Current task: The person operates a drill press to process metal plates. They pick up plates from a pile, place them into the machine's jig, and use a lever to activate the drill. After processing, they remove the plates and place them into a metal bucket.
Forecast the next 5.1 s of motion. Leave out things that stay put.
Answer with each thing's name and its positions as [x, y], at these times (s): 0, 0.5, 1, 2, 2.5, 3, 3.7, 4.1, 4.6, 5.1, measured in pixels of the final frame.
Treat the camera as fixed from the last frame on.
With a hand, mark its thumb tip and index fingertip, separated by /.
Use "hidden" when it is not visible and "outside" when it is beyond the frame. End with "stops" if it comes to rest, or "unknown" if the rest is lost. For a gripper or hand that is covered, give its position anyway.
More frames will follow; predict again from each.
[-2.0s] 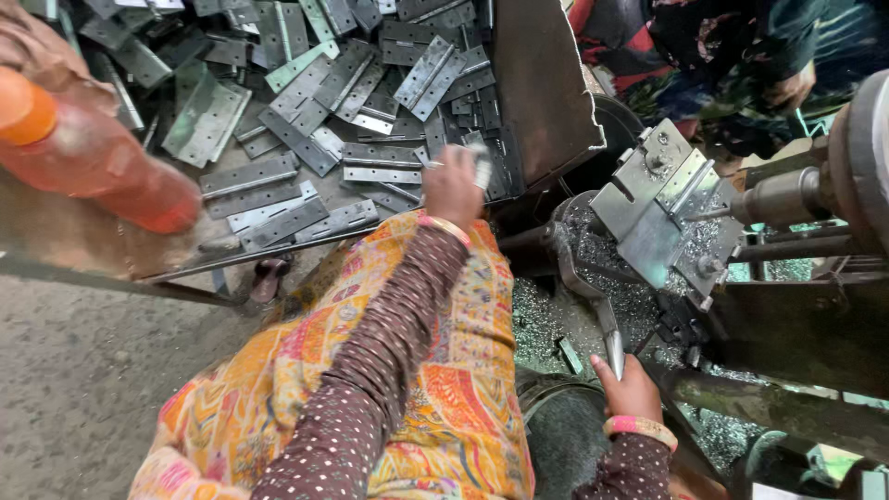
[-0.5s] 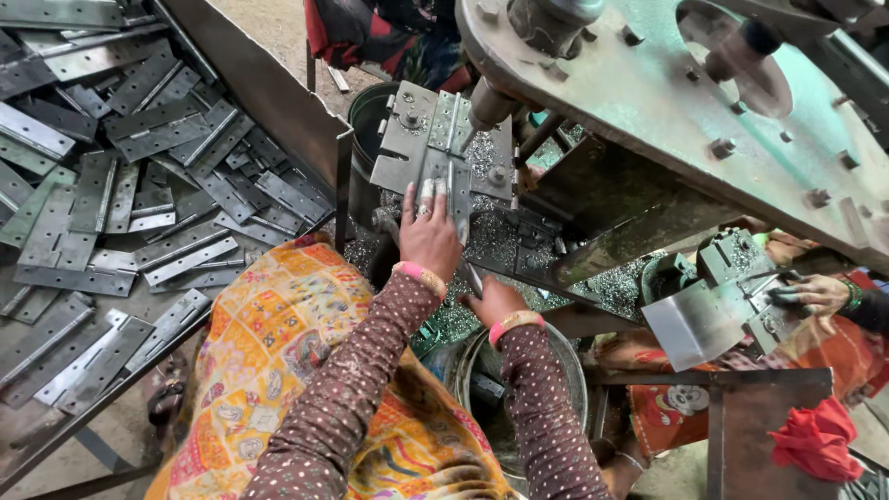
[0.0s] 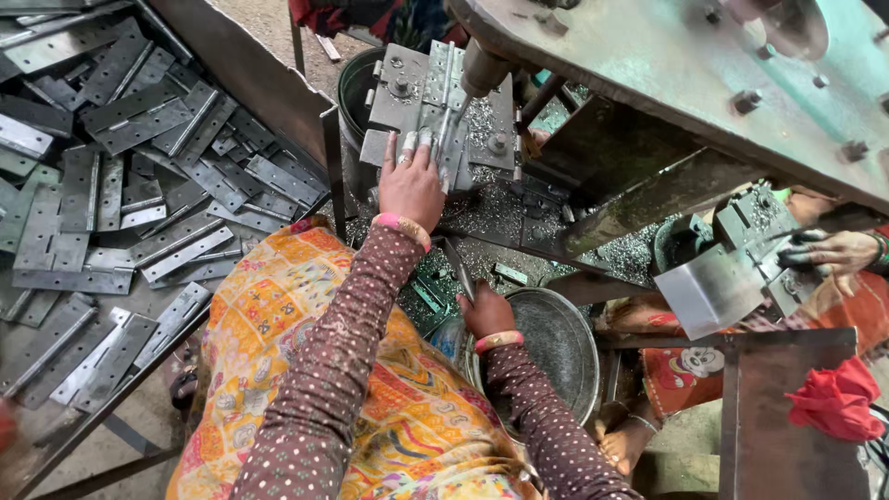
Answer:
steel drill press lever: [464, 281] [465, 276] [475, 256] [475, 256] [481, 250] [482, 247] [465, 271] [470, 259] [473, 248] [468, 269]
steel hinge plate: [446, 75] [448, 50] hidden hidden hidden hidden hidden hidden hidden hidden
steel hinge plate: [440, 142] [442, 119] [445, 107] [440, 93] [446, 171] [411, 135] [442, 131] [439, 118] [444, 112] [446, 100]
left hand: [437, 176]/[427, 160] [446, 157]/[428, 138] [442, 156]/[434, 154] [439, 140]/[426, 152] [459, 181]/[455, 176] [430, 167]/[395, 153] [447, 165]/[435, 151] [443, 150]/[428, 130] [445, 162]/[433, 149] [448, 152]/[434, 143]
right hand: [458, 295]/[477, 291] [460, 293]/[476, 286] [465, 278]/[487, 274] [466, 262]/[486, 260] [494, 228]/[521, 218] [492, 232]/[514, 227] [456, 292]/[477, 278] [463, 285]/[484, 273] [464, 279]/[488, 269] [459, 289]/[479, 281]

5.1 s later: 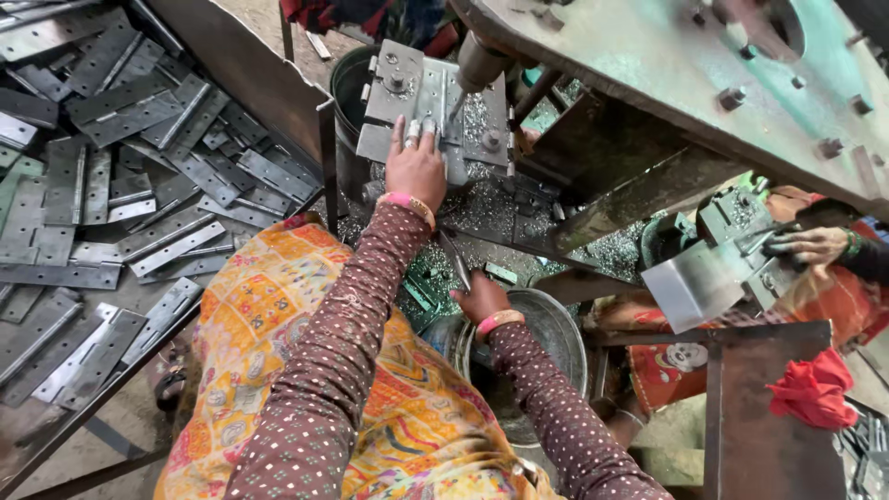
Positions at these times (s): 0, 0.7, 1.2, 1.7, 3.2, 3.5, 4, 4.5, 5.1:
steel drill press lever: [461, 271] [461, 277] [468, 264] [476, 265] [466, 265] [460, 286] [470, 259] [464, 250] [467, 250]
steel hinge plate: [440, 104] [431, 104] [438, 98] [438, 98] [442, 83] [444, 83] [449, 68] hidden hidden
steel hinge plate: [76, 182] [76, 182] [55, 179] [140, 205] [436, 149] [437, 151] [438, 130] [437, 119] [442, 95]
left hand: [443, 155]/[428, 146] [425, 166]/[419, 170] [114, 182]/[40, 168] [135, 232]/[135, 229] [440, 173]/[432, 158] [441, 167]/[430, 154] [438, 163]/[430, 149] [436, 162]/[425, 153] [437, 137]/[427, 141]
right hand: [451, 291]/[471, 283] [444, 296]/[468, 290] [458, 285]/[477, 285] [460, 284]/[479, 276] [457, 289]/[477, 281] [454, 299]/[469, 294] [462, 282]/[480, 282] [460, 276]/[480, 270] [459, 275]/[485, 267]

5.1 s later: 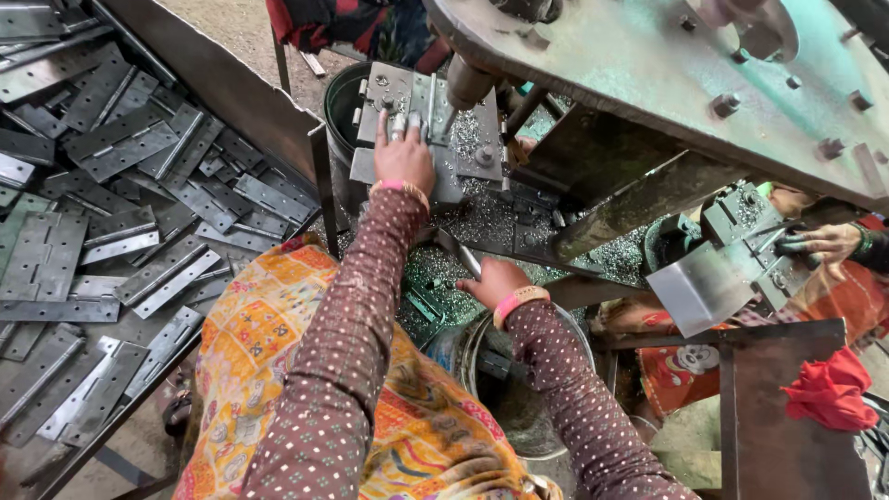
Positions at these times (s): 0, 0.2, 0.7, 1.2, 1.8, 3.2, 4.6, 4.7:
steel drill press lever: [468, 260] [460, 294] [469, 258] [472, 261] [465, 259] [456, 292] [480, 281] [481, 280]
steel hinge plate: [429, 108] [427, 102] [434, 170] [387, 184] [426, 163] [424, 127] [436, 112] [436, 112]
steel hinge plate: [44, 257] [44, 257] [44, 257] [44, 257] [44, 257] [44, 257] [43, 279] [50, 268]
left hand: [427, 151]/[418, 156] [422, 141]/[414, 146] [436, 220]/[428, 201] [450, 161]/[446, 152] [435, 187]/[416, 177] [426, 170]/[417, 165] [60, 284]/[31, 263] [58, 281]/[35, 265]
right hand: [462, 286]/[487, 276] [452, 308]/[471, 307] [475, 245]/[501, 234] [485, 244]/[511, 234] [462, 266]/[490, 250] [451, 311]/[471, 300] [470, 303]/[496, 302] [468, 302]/[492, 299]

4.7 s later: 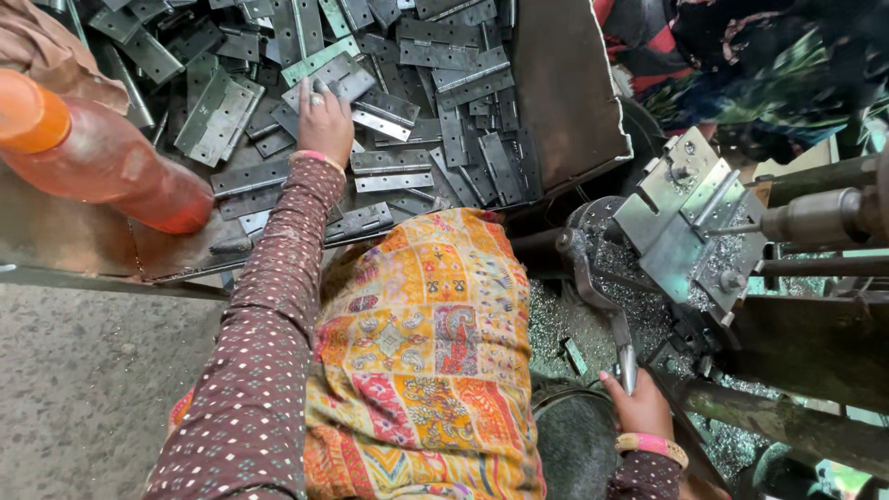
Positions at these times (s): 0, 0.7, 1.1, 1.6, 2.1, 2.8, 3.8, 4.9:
steel drill press lever: [626, 365] [617, 359] [619, 358] [581, 358] [594, 356] [583, 360] hidden [637, 344]
steel hinge plate: [714, 197] [714, 197] [714, 197] [721, 194] [728, 176] hidden hidden hidden
steel hinge plate: [331, 86] [610, 193] [718, 286] [720, 267] [725, 236] [727, 225] [802, 242] [789, 300]
left hand: [334, 101]/[331, 79] [564, 165]/[574, 136] [663, 298]/[657, 265] [669, 273]/[664, 248] [682, 264]/[672, 230] [675, 250]/[668, 236] [745, 387]/[747, 366] [742, 297]/[734, 294]
right hand: [601, 373]/[619, 387] [595, 369]/[617, 376] [591, 376]/[618, 378] [571, 372]/[590, 375] [577, 374]/[595, 376] [569, 369]/[586, 374] [617, 356]/[621, 359] [649, 350]/[652, 358]

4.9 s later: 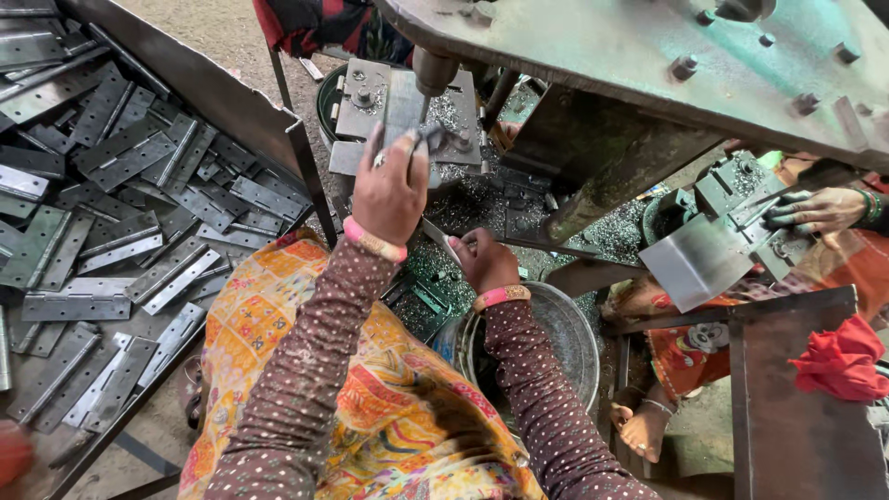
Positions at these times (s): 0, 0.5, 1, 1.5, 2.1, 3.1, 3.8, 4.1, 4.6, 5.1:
steel drill press lever: [444, 243] [444, 246] [451, 267] [450, 271] [449, 281] [455, 253] [461, 260] stops
steel hinge plate: [428, 139] [390, 153] [410, 139] [405, 137] [406, 127] [407, 107] [409, 94] stops
steel hinge plate: [179, 151] [179, 151] [179, 151] [179, 151] [179, 151] [179, 151] [179, 151] [170, 149] [203, 184] [351, 141]
left hand: [421, 160]/[417, 161] [407, 184]/[373, 161] [408, 181]/[399, 154] [407, 172]/[396, 166] [413, 163]/[394, 145] [408, 159]/[402, 158] [282, 184]/[276, 178] [205, 184]/[166, 160] [211, 202]/[207, 207] [387, 188]/[364, 156]
right hand: [452, 241]/[467, 243] [446, 249]/[464, 251] [441, 281]/[466, 279] [444, 288]/[464, 279] [444, 298]/[464, 290] [447, 281]/[474, 266] [453, 281]/[477, 273] [446, 284]/[472, 272] [444, 277]/[465, 262] [445, 281]/[473, 273]

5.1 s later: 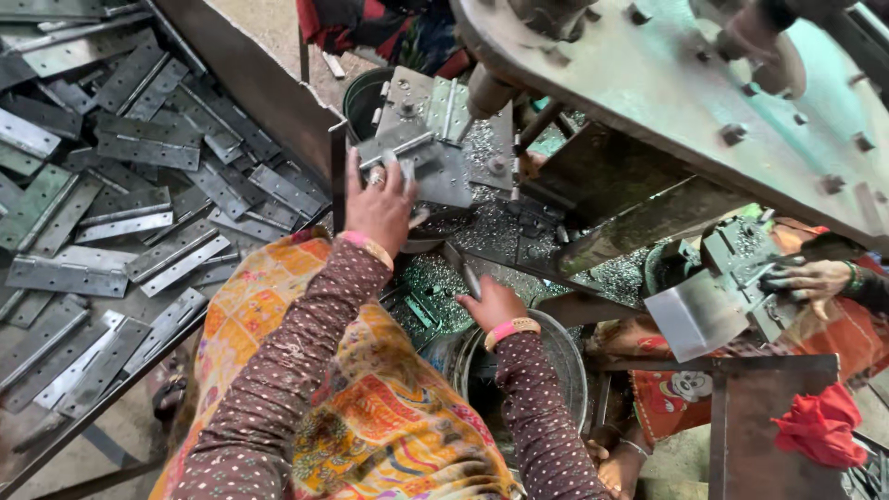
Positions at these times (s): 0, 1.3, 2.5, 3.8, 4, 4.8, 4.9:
steel drill press lever: [469, 279] [473, 277] [475, 274] [469, 273] [457, 303] [483, 274] [483, 274]
steel hinge plate: [397, 150] [444, 169] [450, 144] [447, 116] [449, 120] [471, 194] [485, 173]
left hand: [425, 200]/[407, 166] [450, 201]/[434, 186] [448, 184]/[439, 173] [439, 155]/[430, 162] [439, 154]/[430, 162] [467, 219]/[466, 214] [478, 184]/[466, 185]
right hand: [457, 298]/[484, 293] [458, 299]/[486, 288] [463, 301]/[486, 288] [459, 297]/[487, 287] [450, 320]/[469, 315] [509, 245]/[531, 237] [509, 247]/[532, 240]

